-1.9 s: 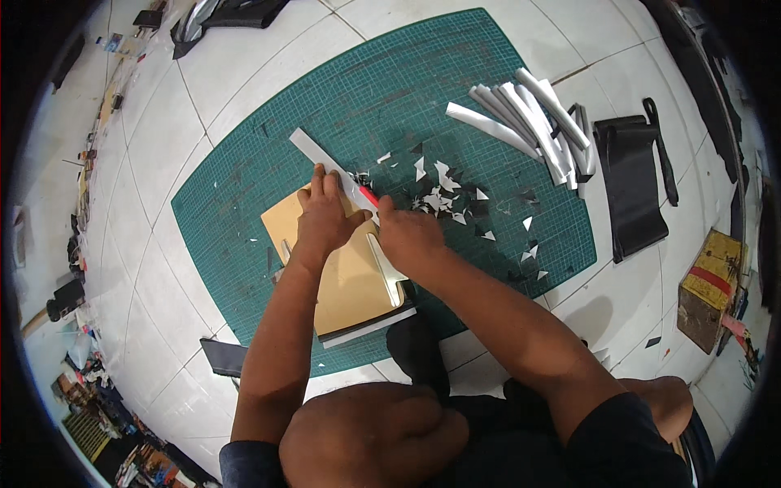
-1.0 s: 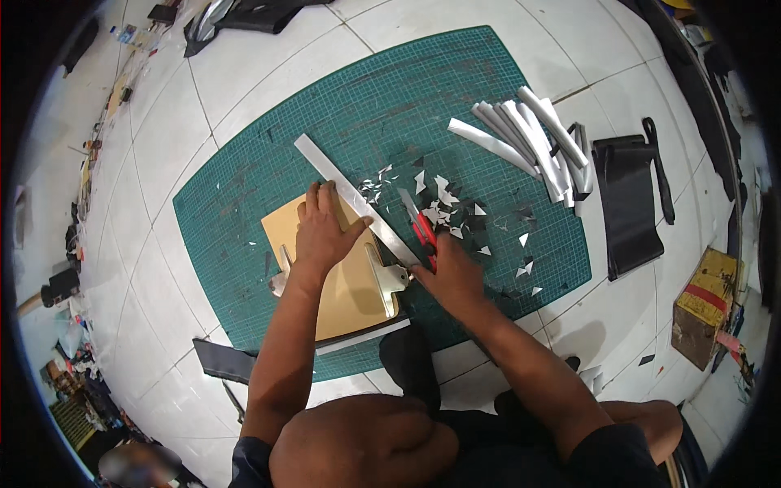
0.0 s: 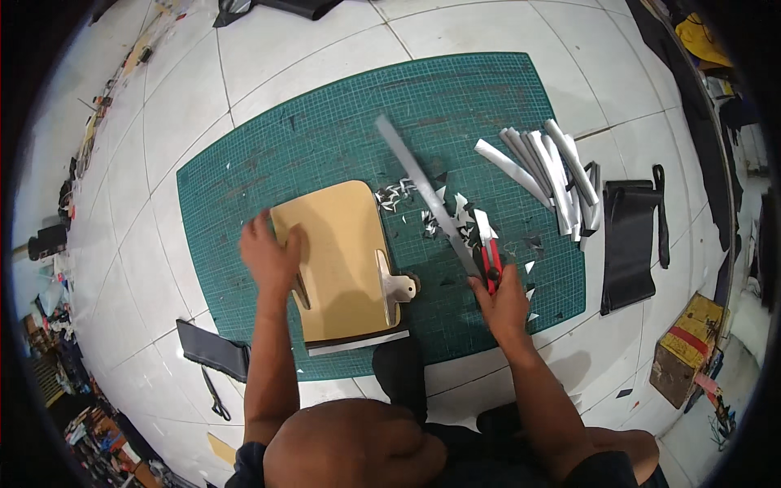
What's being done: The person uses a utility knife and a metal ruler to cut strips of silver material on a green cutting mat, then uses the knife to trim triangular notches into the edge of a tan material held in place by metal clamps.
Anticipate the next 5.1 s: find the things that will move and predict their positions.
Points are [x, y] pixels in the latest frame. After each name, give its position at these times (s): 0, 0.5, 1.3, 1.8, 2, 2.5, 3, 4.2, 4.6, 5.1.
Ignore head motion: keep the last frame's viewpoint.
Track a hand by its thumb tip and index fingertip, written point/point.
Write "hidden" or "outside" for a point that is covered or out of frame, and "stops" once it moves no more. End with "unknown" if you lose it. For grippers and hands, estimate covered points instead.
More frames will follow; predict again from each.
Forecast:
red utility knife: [489, 254] [521, 251] [513, 259] [446, 285] [412, 290] [403, 279] [400, 278] [393, 278] [403, 277] [405, 284]
metal ruler: [445, 222] [524, 248] stops
tan template clamped to a stack of sheets: [338, 260] [317, 256] [291, 253] [304, 227] [318, 222] stops
metal bulldog clamp: [297, 283] [276, 255] [253, 238] [287, 184] [317, 176] [307, 177] stops
left hand: [297, 228]/[268, 208] [277, 256]/[265, 240] [255, 236]/[249, 218] [289, 186]/[300, 167] [328, 187]/[335, 158] [349, 261]/[344, 202] stops
right hand: [472, 277]/[498, 271] [502, 265]/[523, 270] [499, 274]/[516, 279] [443, 296]/[454, 275] [419, 298]/[424, 279] [412, 289]/[419, 273] [409, 287]/[415, 269] [406, 288]/[411, 274] [417, 284]/[424, 272] [417, 292]/[424, 277]

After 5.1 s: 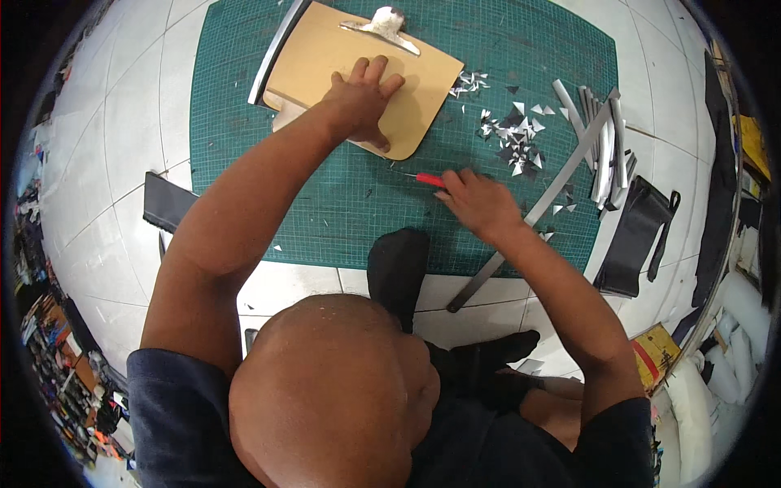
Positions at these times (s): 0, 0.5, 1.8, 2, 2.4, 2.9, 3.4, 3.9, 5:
red utility knife: [431, 179] [424, 174] [531, 218] [532, 223] [536, 225] [539, 233] [542, 235] [565, 227] hidden
metal ruler: [547, 198] [547, 198] [546, 193] [548, 192] [549, 185] [556, 183] [559, 187] [570, 164] [570, 164]
tan template clamped to a stack of sheets: [360, 81] [361, 80] [337, 87] [333, 87] [318, 80] [365, 130] [368, 126] [363, 130] [368, 139]
metal bulldog clamp: [384, 26] [384, 26] [384, 26] [384, 26] [384, 26] [384, 26] [384, 26] [384, 26] [375, 76]
left hand: [376, 142]/[398, 75] [377, 141]/[400, 74] [267, 70]/[259, 61] [266, 74]/[264, 65] [268, 39]/[274, 24] [394, 65]/[425, 65] [426, 136]/[423, 85] [409, 137]/[400, 98] [371, 141]/[363, 118]
right hand: [442, 192]/[454, 179] [434, 186]/[446, 174] [506, 235]/[528, 229] [508, 240]/[528, 233] [516, 247]/[536, 239] [520, 253]/[538, 244] [520, 253]/[540, 241] [541, 231]/[554, 233] [350, 59]/[366, 50]

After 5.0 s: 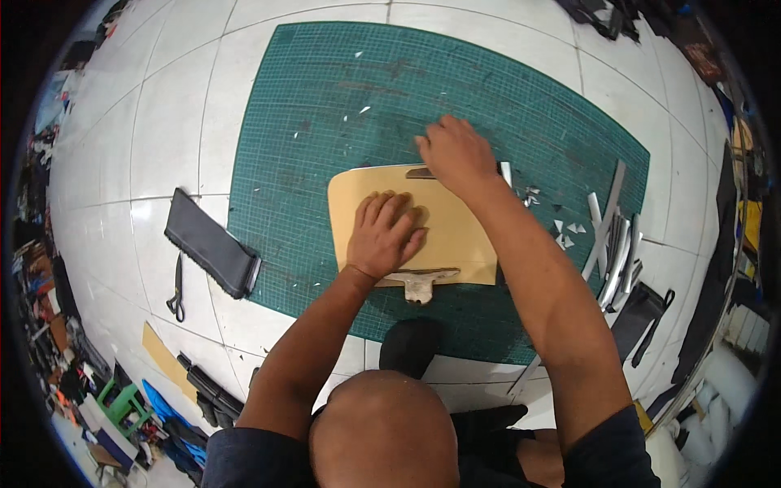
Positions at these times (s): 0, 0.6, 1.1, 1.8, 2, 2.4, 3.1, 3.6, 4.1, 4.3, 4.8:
metal ruler: [591, 262] [591, 262] [591, 262] [579, 283] [572, 281] [571, 284] [576, 286] [482, 237] stops
metal bulldog clamp: [439, 168] [436, 170] [384, 173] [397, 166] stops
left hand: [419, 228]/[417, 205] [420, 231]/[415, 211] [418, 233]/[411, 216] [432, 231]/[429, 197] [477, 240]/[482, 186] [477, 235]/[481, 180] [468, 230]/[482, 180] [470, 234]/[466, 178] [474, 240]/[478, 170] stops
right hand: [417, 142]/[432, 133] [415, 127]/[424, 135] [365, 139]/[378, 131] [548, 317]/[561, 323] [534, 331]/[545, 336] [541, 325]/[552, 325] [558, 316]/[569, 310] [478, 308]/[488, 295] stops

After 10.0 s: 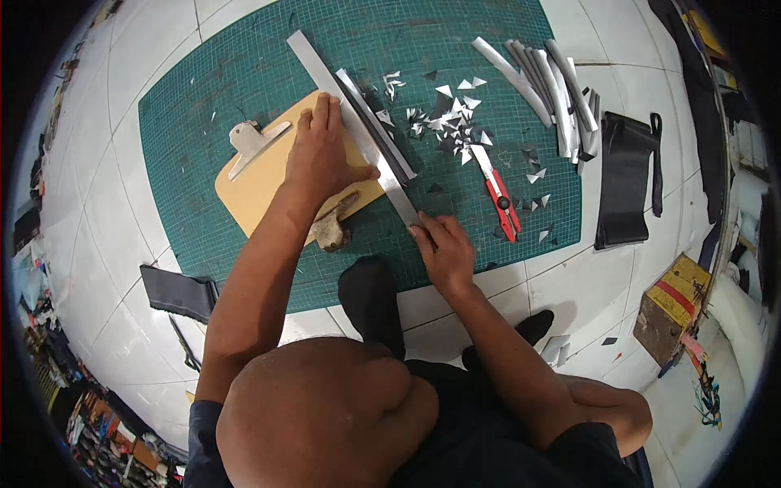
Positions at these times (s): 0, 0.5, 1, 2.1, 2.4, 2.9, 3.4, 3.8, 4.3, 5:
red utility knife: [499, 194] [499, 194] [499, 194] [499, 194] [499, 194] [499, 194] [472, 156] [349, 87] [352, 91] [439, 222]
metal ruler: [378, 165] [380, 164] [380, 165] [382, 164] [384, 166] [384, 167] [378, 167] [389, 175] [394, 174] [392, 169]
right hand: [414, 226]/[421, 213] [415, 225]/[423, 209] [415, 226]/[423, 209] [414, 226]/[422, 209] [414, 225]/[422, 208] [430, 220]/[442, 201] [460, 176]/[479, 161] [363, 116]/[376, 107] [357, 118]/[373, 105] [449, 256]/[459, 235]

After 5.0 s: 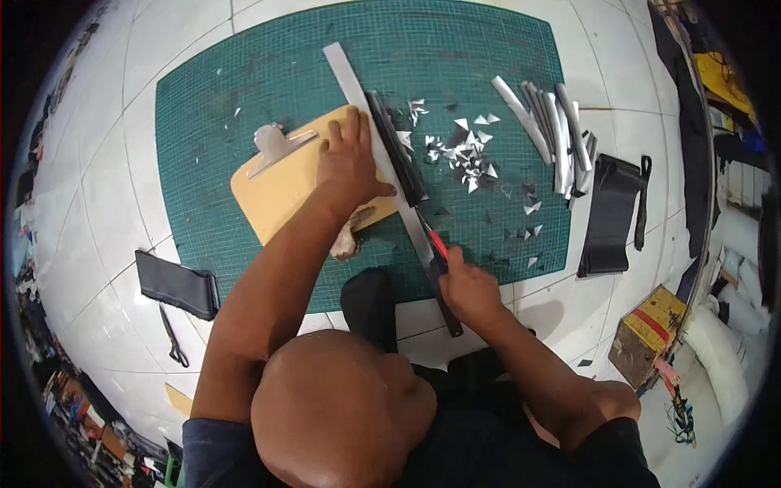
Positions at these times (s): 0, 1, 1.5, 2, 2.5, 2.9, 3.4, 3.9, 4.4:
red utility knife: [437, 242] [375, 111] [424, 234] [422, 170] [483, 124] [373, 120] [402, 185] [444, 199] [504, 119]
bunch of silver and black strips: [397, 146] [397, 146] [397, 146] [377, 143] [421, 129] stops
bunch of silver and black strips: hidden hidden hidden hidden hidden hidden [388, 145] [388, 145] [481, 106]
right hand: [443, 274]/[453, 255] [377, 140]/[392, 126] [431, 261]/[442, 245] [408, 193]/[413, 180] [455, 142]/[466, 136] [377, 148]/[390, 136] [416, 214]/[421, 200] [434, 228]/[443, 210] [465, 126]/[475, 122]

